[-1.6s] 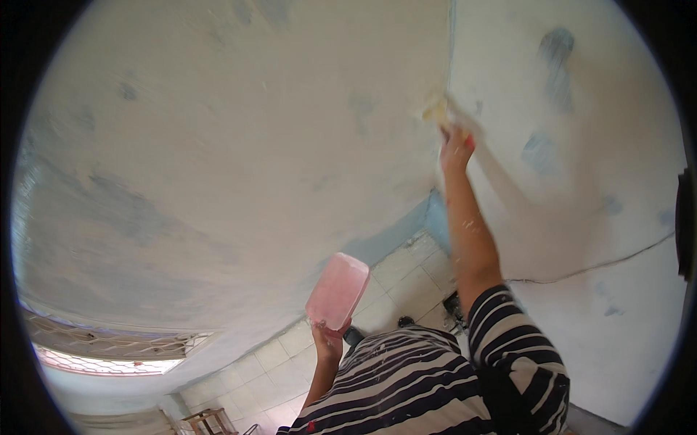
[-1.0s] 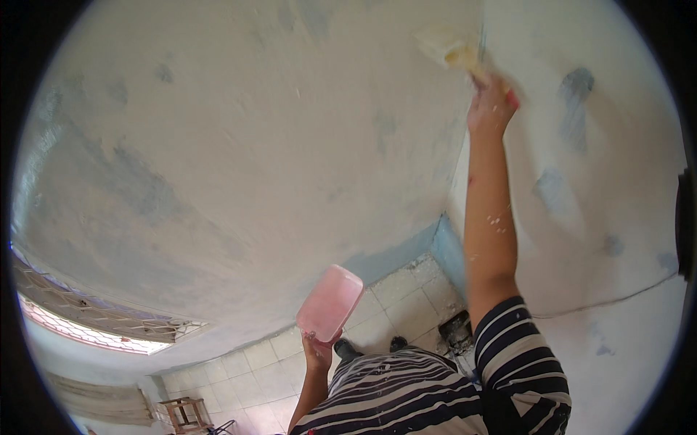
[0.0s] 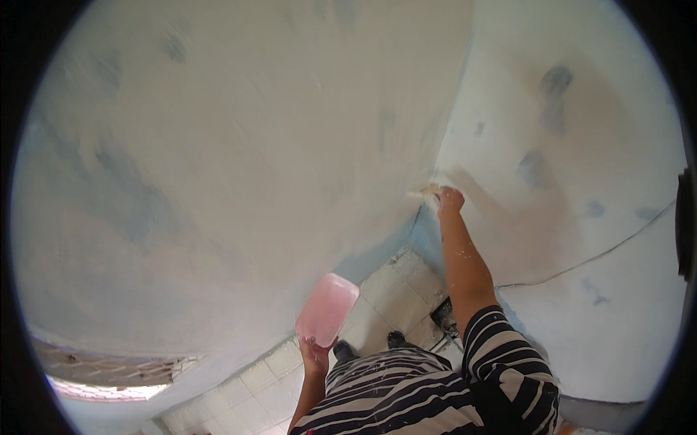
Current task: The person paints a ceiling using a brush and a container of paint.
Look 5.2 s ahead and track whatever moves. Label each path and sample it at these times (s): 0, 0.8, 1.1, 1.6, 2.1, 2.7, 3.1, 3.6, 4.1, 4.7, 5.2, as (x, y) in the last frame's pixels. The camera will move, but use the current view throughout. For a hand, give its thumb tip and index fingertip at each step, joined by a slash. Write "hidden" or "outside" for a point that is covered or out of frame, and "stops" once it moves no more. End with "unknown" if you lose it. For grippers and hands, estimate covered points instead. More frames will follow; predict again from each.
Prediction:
pink plastic paint container: (328, 310) (358, 265) (392, 253) (374, 257) (351, 269) (321, 254) (321, 269) (343, 321) (313, 326) (267, 316) (305, 282)
paintbrush with red-tipped wooden handle: (431, 194) (438, 167) (487, 75) (437, 130) (430, 151) (430, 255) (361, 280) (366, 351) (338, 358) (277, 342) (302, 317)
left hand: (306, 335)/(310, 318) (340, 286)/(339, 275) (381, 273)/(374, 264) (362, 277)/(357, 267) (334, 289)/(330, 277) (315, 292)/(283, 259) (323, 327)/(270, 277) (329, 365)/(288, 308) (317, 373)/(262, 320) (265, 361)/(229, 313) (291, 327)/(256, 285)
right hand: (447, 176)/(446, 176) (448, 162)/(448, 162) (505, 90)/(506, 89) (450, 128)/(451, 127) (441, 156)/(443, 156) (450, 286)/(455, 280) (380, 297)/(388, 291) (372, 354)/(380, 359) (346, 373)/(354, 383) (293, 359)/(297, 368) (321, 331)/(318, 327)

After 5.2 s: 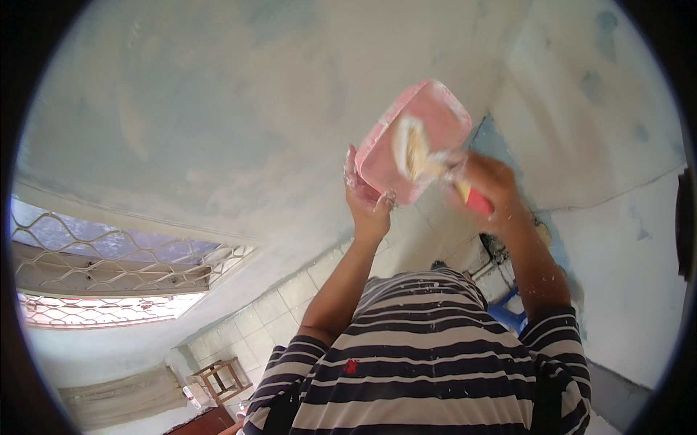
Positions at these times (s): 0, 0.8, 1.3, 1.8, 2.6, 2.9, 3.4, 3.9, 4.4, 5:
pink plastic paint container: (413, 141) (448, 136) (435, 144) (413, 194) (435, 164) (441, 173) (434, 183) (428, 169) (444, 154) (411, 156)
paintbrush with red-tipped wooden handle: (426, 161) (472, 150) (442, 169) (460, 161) hidden (497, 63) hidden (523, 1) (499, 90) (506, 93)
left hand: (396, 188)/(350, 149) (438, 174)/(394, 149) (430, 183)/(389, 161) (400, 211)/(376, 192) (427, 188)/(407, 174) (431, 195)/(415, 181) (425, 209)/(406, 196) (417, 202)/(395, 180) (440, 184)/(419, 168) (396, 190)/(369, 166)
right hand: (442, 182)/(446, 171) (482, 152)/(479, 143) (451, 167)/(448, 158) (489, 166)/(486, 163) outside (512, 60)/(514, 61) unknown

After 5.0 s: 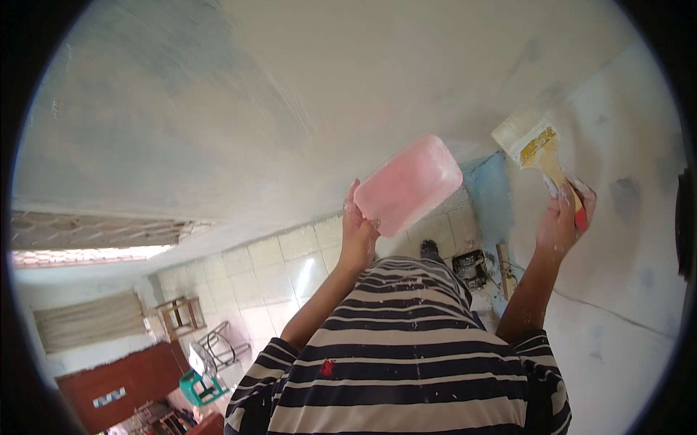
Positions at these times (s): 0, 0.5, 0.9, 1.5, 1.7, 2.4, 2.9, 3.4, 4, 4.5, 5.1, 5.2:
pink plastic paint container: (407, 185) (388, 200) (401, 206) (465, 213) (476, 220) (484, 243) (434, 249) (387, 236) (383, 216) (417, 204) (445, 190) (453, 186)
paintbrush with red-tipped wooden handle: (542, 154) (425, 215) (425, 198) (472, 219) (513, 218) (485, 254) (437, 259) (400, 244) (598, 173) hidden hidden hidden
left hand: (376, 221)/(358, 181) (363, 230)/(345, 191) (366, 228)/(360, 189) (431, 236)/(416, 194) (444, 241)/(428, 205) (451, 257)/(438, 217) (403, 269)/(386, 229) (355, 256)/(325, 227) (369, 236)/(354, 216) (399, 222)/(377, 206) (428, 208)/(409, 194) (436, 203)/(416, 190)
right hand: (565, 190)/(572, 187) (436, 236)/(439, 230) (443, 208)/(445, 206) (500, 216)/(505, 218) (530, 218)/(531, 218) (503, 249)/(508, 248) (453, 259)/(454, 253) (413, 249)/(415, 245) (611, 220)/(611, 210) unknown

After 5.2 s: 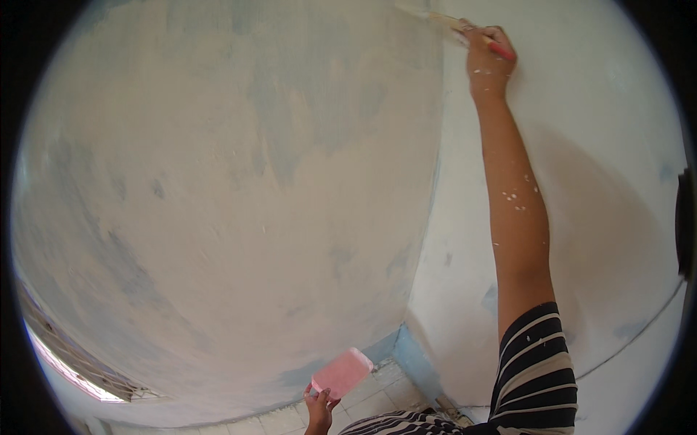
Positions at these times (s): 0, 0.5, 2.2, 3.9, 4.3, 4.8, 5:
pink plastic paint container: (342, 374) (344, 366) (333, 390) (389, 328) (367, 348) (351, 367) (341, 371)
paintbrush with red-tipped wooden handle: (454, 24) (407, 239) (467, 239) (433, 322) (395, 341) (380, 363) (353, 379)
left hand: (327, 391)/(313, 384) (330, 385)/(317, 381) (310, 401)/(300, 390) (393, 354)/(349, 341) (373, 380)/(315, 373) (346, 399)/(282, 384) (335, 402)/(273, 383)
right hand: (463, 31)/(471, 47) (417, 247)/(419, 251) (470, 258)/(477, 249) (449, 333)/(453, 330) (414, 338)/(417, 337) (404, 352)/(409, 356) (376, 369)/(381, 373)

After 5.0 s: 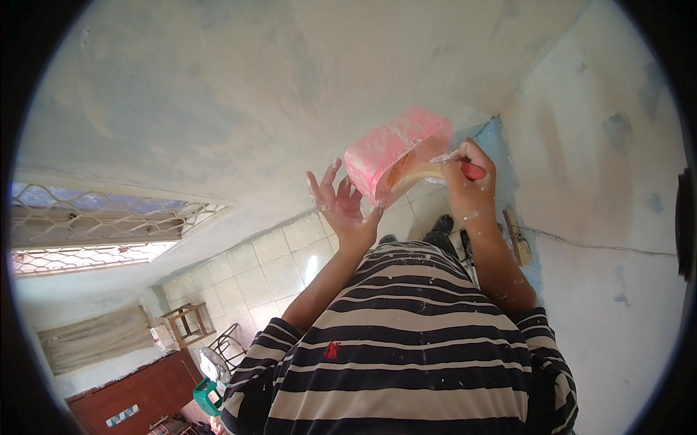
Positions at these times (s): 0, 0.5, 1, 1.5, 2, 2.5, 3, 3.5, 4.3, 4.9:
pink plastic paint container: (397, 157) (391, 152) (433, 137) (494, 149) (494, 157) (441, 157) (379, 176) (378, 180) (454, 172) (483, 166)
paintbrush with red-tipped wooden handle: (413, 169) (435, 155) (484, 148) (526, 168) (515, 177) (485, 164) (403, 177) (376, 194) (454, 178) (511, 160)
left hand: (385, 199)/(307, 172) (381, 198)/(299, 177) (418, 185)/(333, 161) (478, 185)/(412, 154) (484, 194)/(424, 168) (423, 186)/(363, 168) (361, 208)/(322, 184) (347, 206)/(322, 185) (417, 185)/(415, 173) (460, 179)/(449, 168)
right hand: (444, 161)/(450, 168) (458, 170)/(464, 160) (500, 169)/(502, 159) (547, 189)/(552, 180) (535, 194)/(541, 185) (499, 184)/(502, 178) (425, 184)/(427, 177) (398, 205)/(397, 196) (463, 189)/(461, 180) (523, 184)/(518, 177)

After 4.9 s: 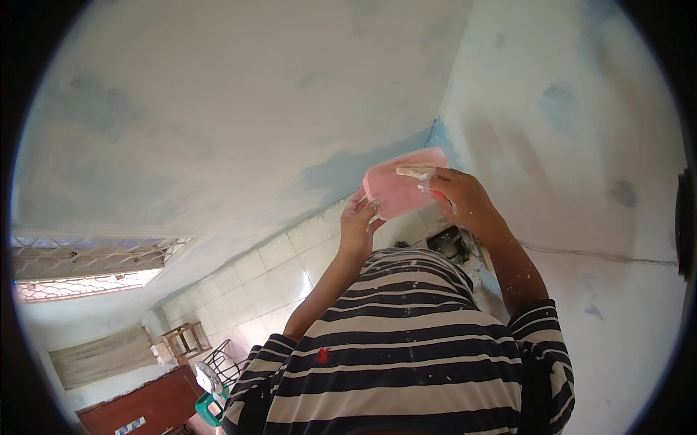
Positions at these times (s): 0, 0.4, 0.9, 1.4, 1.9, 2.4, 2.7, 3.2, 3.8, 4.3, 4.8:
pink plastic paint container: (405, 183) (401, 180) (355, 184) (340, 184) (333, 182) (372, 167) (390, 147) (431, 134) (449, 126) (424, 128) (385, 175)
paintbrush with red-tipped wooden handle: (420, 176) (410, 177) (380, 181) (347, 180) (324, 194) (350, 182) (416, 133) (480, 128) (448, 133) (419, 138) (474, 145)
left hand: (375, 200)/(372, 189) (373, 197)/(364, 187) (339, 203)/(319, 173) (315, 214)/(305, 193) (300, 209)/(294, 187) (337, 194)/(329, 173) (360, 177)/(346, 155) (399, 166)/(379, 138) (411, 154)/(400, 129) (386, 155)/(378, 131) (358, 190)/(351, 181)
right hand: (437, 199)/(429, 193) (423, 204)/(415, 196) (382, 221)/(373, 212) (356, 199)/(350, 190) (339, 209)/(340, 195) (367, 189)/(366, 177) (425, 151)/(424, 141) (505, 140)/(503, 131) (475, 127)/(473, 120) (445, 128)/(448, 123) (500, 158)/(499, 154)

